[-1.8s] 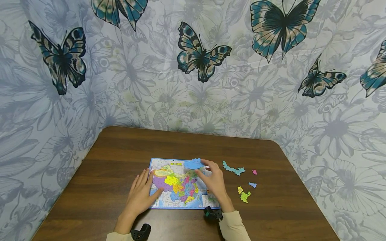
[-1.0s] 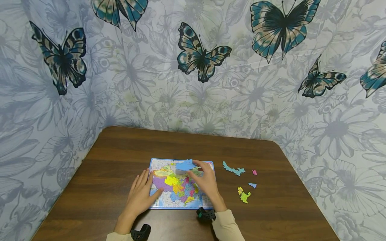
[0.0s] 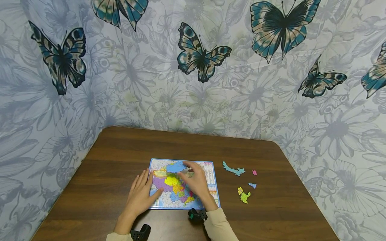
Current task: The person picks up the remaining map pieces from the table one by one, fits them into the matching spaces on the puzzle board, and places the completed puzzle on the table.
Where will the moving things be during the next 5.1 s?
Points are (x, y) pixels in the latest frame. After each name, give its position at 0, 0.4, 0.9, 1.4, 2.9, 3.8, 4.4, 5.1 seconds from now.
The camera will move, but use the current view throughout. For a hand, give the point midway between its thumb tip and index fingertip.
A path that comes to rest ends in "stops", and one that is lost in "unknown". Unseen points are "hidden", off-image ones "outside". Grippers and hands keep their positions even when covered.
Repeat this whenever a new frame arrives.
large light blue map piece: (176, 167) (172, 169) (169, 171) (166, 172) (163, 173) stops
right hand: (179, 169) (175, 171) (172, 172) (168, 174) (165, 177) stops

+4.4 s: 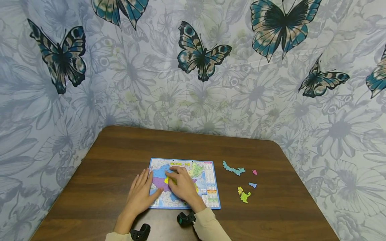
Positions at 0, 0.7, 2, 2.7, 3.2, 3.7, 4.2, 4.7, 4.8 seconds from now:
right hand: (166, 177) (166, 177) (177, 174) (188, 171) (196, 170) (204, 169) (211, 168) (217, 168) (219, 168)

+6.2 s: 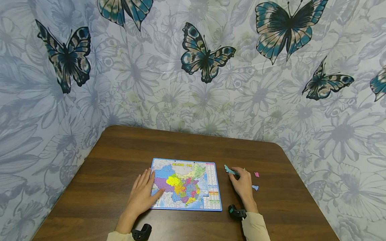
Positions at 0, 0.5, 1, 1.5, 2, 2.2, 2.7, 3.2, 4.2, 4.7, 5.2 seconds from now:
long teal map piece: (233, 173) (233, 173) (235, 174) (235, 174) (235, 174) (233, 174) (229, 171) (220, 169) (201, 171) (195, 173) (190, 175)
right hand: (231, 172) (230, 173) (236, 172) (234, 174) (234, 174) (233, 173) (228, 172) (220, 170) (201, 172) (195, 174) (191, 176)

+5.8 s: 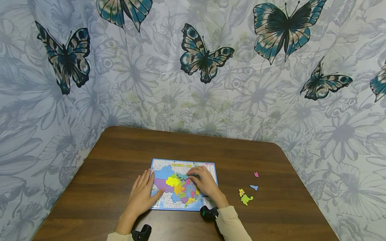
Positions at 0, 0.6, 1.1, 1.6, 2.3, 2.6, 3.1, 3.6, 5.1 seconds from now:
right hand: (187, 178) (183, 177) (180, 178) (181, 178) (194, 176) (200, 176) (213, 179) (225, 184) (240, 193)

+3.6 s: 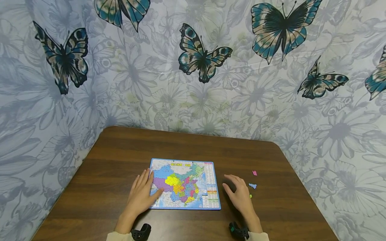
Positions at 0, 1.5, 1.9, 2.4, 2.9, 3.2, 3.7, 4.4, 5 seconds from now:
small yellow map piece: hidden (240, 191) (239, 191) (233, 187) (221, 180) (215, 177) (204, 176) (194, 177) (191, 179)
right hand: (224, 182) (239, 191) (238, 191) (232, 187) (220, 180) (213, 178) (202, 177) (191, 179) (188, 179)

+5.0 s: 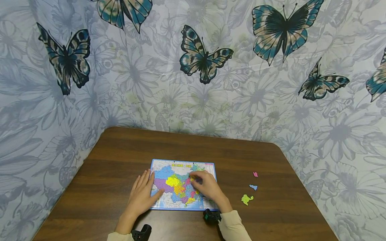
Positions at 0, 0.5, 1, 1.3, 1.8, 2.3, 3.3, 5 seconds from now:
right hand: (189, 180) (188, 180) (188, 181) (188, 180) (191, 180) (201, 181) (226, 189) (246, 198)

